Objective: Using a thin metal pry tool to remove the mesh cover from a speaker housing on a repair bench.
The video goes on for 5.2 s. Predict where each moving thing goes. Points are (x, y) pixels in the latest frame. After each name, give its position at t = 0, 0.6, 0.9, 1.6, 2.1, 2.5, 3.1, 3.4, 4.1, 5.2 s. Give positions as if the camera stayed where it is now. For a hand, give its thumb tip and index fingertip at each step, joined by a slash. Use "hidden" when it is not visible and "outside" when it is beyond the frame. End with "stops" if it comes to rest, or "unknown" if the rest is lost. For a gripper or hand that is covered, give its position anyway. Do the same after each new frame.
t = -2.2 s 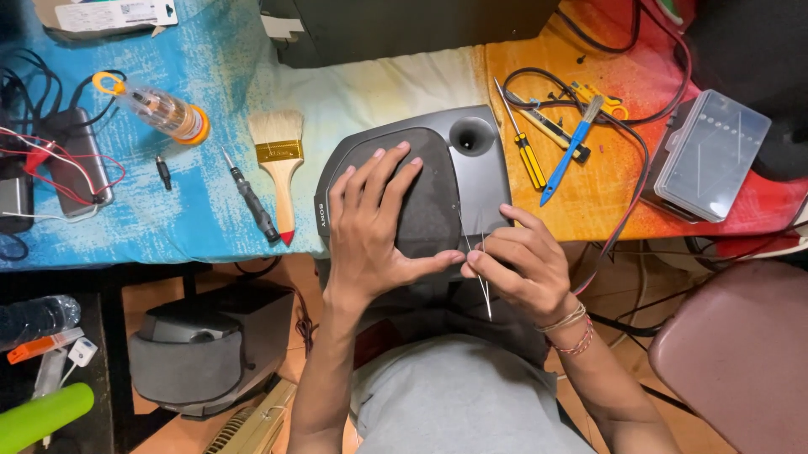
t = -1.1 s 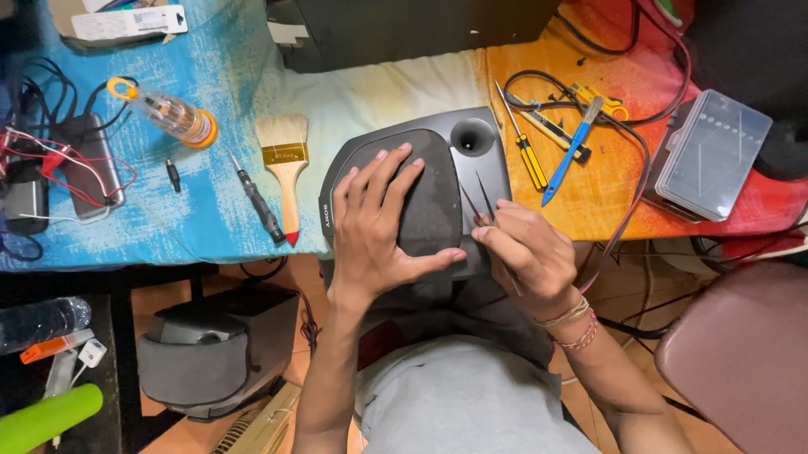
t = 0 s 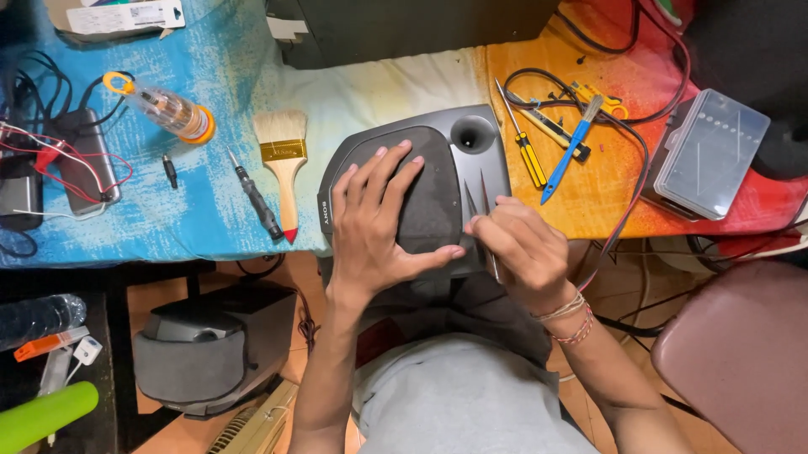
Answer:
metal tweezers: (486, 231) (491, 245) (482, 239) (491, 237) (479, 223) (495, 230) (520, 233) (531, 237) (572, 195) (543, 83)
left hand: (467, 250)/(421, 162) (467, 250)/(421, 162) (466, 250)/(421, 163) (468, 251)/(422, 163) (465, 250)/(421, 162) (467, 251)/(422, 163) (467, 247)/(420, 162) (482, 216)/(471, 165) (495, 183)/(493, 176) (433, 65)/(452, 66)
right hand: (468, 226)/(468, 224) (470, 236)/(476, 233) (461, 233)/(465, 228) (470, 232)/(473, 229) (465, 213)/(461, 215) (473, 222)/(478, 221) (495, 230)/(510, 222) (506, 235)/(521, 223) (547, 190)/(560, 184) (535, 72)/(537, 67)

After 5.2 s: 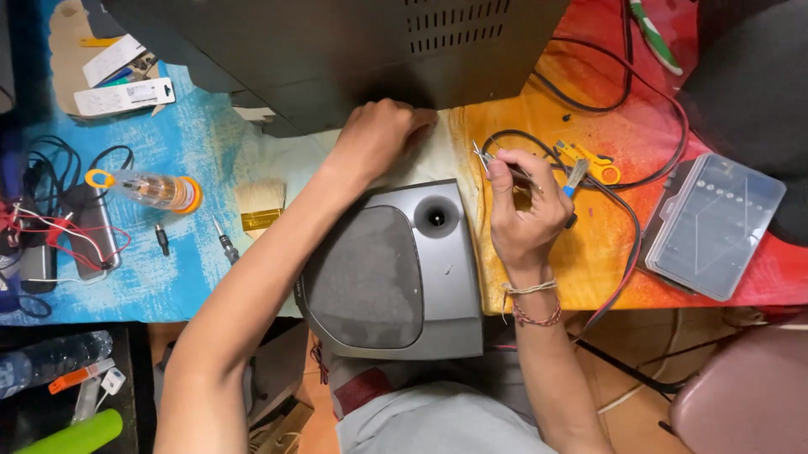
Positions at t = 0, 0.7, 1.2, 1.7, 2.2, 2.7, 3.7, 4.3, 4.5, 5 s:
metal tweezers: (508, 168) (531, 187) (565, 271) (594, 299) (675, 388) (700, 425) (686, 411) (679, 406) (685, 407) (688, 406)
left hand: (411, 130)/(431, 128) (413, 223)/(418, 219) (408, 296)/(407, 302) (441, 274)/(439, 284) (554, 356)/(545, 362) (556, 368)/(574, 373) (547, 412)/(547, 364) outside/(599, 431) (551, 412)/(537, 361) (557, 409)/(545, 361)
right hand: (498, 157)/(501, 152) (526, 179)/(519, 175) (551, 259)/(547, 253) (582, 288)/(578, 279) (663, 377)/(655, 360) (691, 415)/(680, 397) (679, 402)/(670, 386) (670, 398)/(663, 380) (675, 398)/(666, 382) (681, 399)/(669, 379)

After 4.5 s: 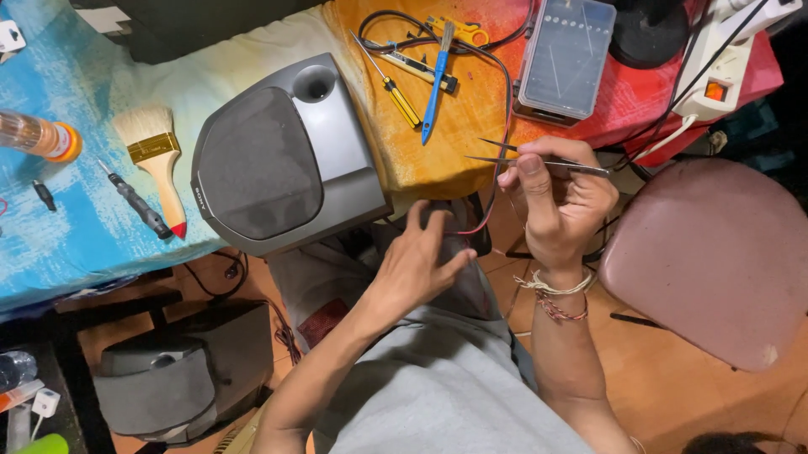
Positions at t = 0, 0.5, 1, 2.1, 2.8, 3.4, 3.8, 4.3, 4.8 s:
metal tweezers: (539, 160) (543, 161) (545, 160) (569, 153) (547, 154) (543, 155) (506, 166) (446, 149) (345, 102)
left hand: (468, 258)/(451, 221) (470, 249)/(457, 219) (468, 243)/(448, 237) (517, 243)/(521, 184) (494, 214)/(459, 153) (497, 221)/(493, 173) (467, 190)/(476, 161) (329, 176)/(300, 132) (329, 172)/(264, 116)
right hand: (527, 150)/(524, 149) (533, 152)/(527, 149) (534, 150)/(530, 148) (561, 144)/(553, 142) (537, 146)/(534, 143) (533, 146)/(530, 145) (489, 163)/(499, 151) (425, 146)/(427, 150) (335, 119)/(350, 119)

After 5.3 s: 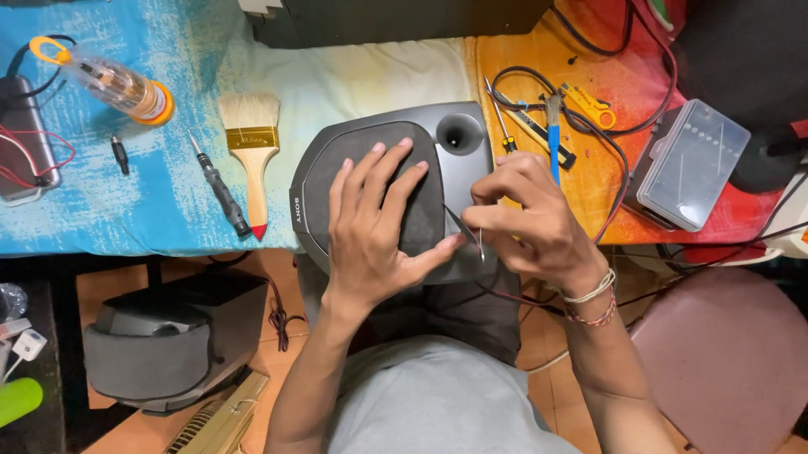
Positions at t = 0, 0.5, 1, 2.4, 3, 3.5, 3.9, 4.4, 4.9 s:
metal tweezers: (470, 230) (461, 243) (470, 243) (463, 222) (462, 222) (460, 223) (472, 225) (461, 210) (472, 222)
right hand: (480, 213)/(471, 223) (475, 213)/(460, 220) (474, 221)/(467, 224) (478, 194)/(460, 203) (479, 192)/(462, 205) (480, 195)/(460, 205) (489, 206)/(467, 210) (478, 185)/(461, 196) (490, 195)/(469, 205)

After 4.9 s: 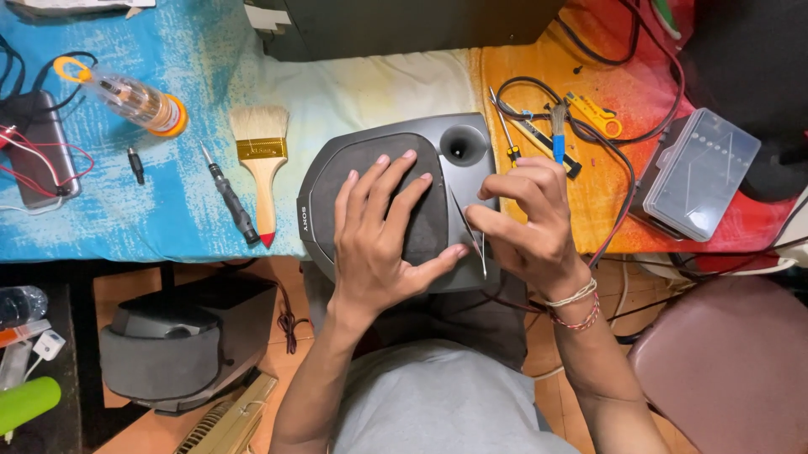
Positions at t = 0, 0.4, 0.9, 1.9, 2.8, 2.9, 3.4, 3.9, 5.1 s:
metal tweezers: (473, 233) (462, 218) (478, 218) (471, 207) (464, 200) (461, 195) (462, 181) (459, 171) (466, 163)
right hand: (491, 208)/(471, 217) (476, 199)/(463, 205) (494, 193)/(476, 201) (491, 184)/(469, 195) (483, 178)/(464, 191) (480, 176)/(462, 184) (481, 159)/(461, 166) (472, 150)/(454, 163) (462, 145)/(458, 152)

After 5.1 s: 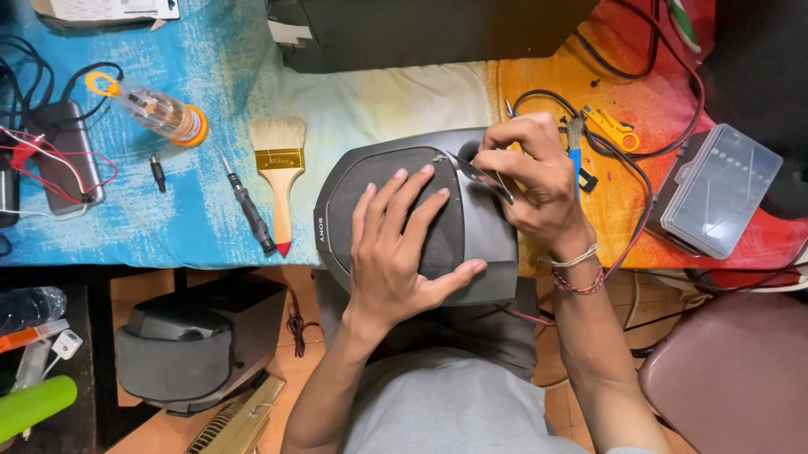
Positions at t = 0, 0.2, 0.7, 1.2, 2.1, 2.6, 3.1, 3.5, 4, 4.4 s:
metal tweezers: (484, 179) (498, 177) (503, 122) (479, 116) (508, 109) (528, 119) (521, 138) (508, 116) (502, 121) (497, 109)
left hand: (485, 259)/(445, 196) (484, 258)/(444, 195) (477, 232)/(414, 158) (484, 224)/(421, 135) (481, 223)/(426, 141) (479, 223)/(426, 141) (455, 166)/(458, 166) (449, 153)/(456, 165) (443, 142)/(450, 144) (441, 139)/(444, 148)
right hand: (480, 162)/(477, 169) (494, 160)/(486, 170) (495, 131)/(490, 139) (476, 126)/(484, 145) (496, 123)/(487, 122) (498, 140)/(491, 144) (475, 165)/(483, 159) (471, 147)/(465, 135) (468, 152)/(467, 145) (473, 135)/(462, 139)

